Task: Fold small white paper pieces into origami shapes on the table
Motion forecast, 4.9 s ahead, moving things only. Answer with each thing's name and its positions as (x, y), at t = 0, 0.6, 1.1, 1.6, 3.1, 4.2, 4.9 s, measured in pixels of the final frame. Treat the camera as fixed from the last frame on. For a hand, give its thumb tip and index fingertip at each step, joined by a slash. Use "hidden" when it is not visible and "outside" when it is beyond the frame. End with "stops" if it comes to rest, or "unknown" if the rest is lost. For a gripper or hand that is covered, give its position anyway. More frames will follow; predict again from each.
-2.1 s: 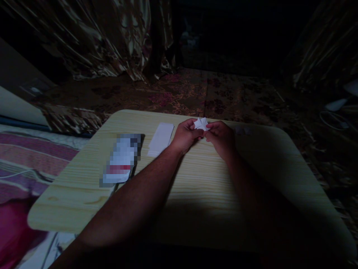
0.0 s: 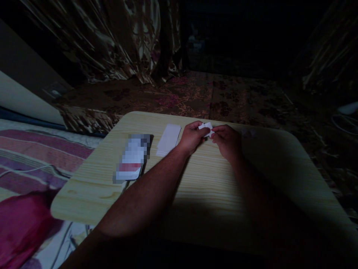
small folded white origami paper: (207, 129) (208, 135) (208, 140) (209, 143) (211, 146) stops
left hand: (211, 130)/(207, 129) (210, 133)/(210, 128) (211, 136)/(210, 131) (213, 139)/(212, 131) (213, 144)/(214, 133) stops
right hand: (212, 135)/(212, 131) (212, 137)/(211, 134) (213, 139)/(212, 134) (215, 139)/(213, 138) stops

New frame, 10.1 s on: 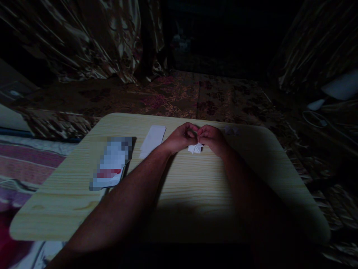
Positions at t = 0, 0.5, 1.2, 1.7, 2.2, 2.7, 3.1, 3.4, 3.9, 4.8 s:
small folded white origami paper: (196, 148) (195, 148) (195, 146) (196, 137) (196, 140) (199, 138) (196, 129) stops
left hand: (199, 143)/(198, 132) (199, 143)/(198, 131) (199, 142)/(198, 131) (197, 134)/(197, 129) (197, 136)/(195, 131) (200, 137)/(194, 135) (196, 130)/(190, 131) (197, 132)/(190, 133) stops
right hand: (198, 140)/(199, 135) (197, 140)/(198, 134) (197, 139)/(199, 132) (198, 135)/(200, 129) (199, 137)/(201, 130) (201, 133)/(202, 127) (197, 133)/(198, 136) stops

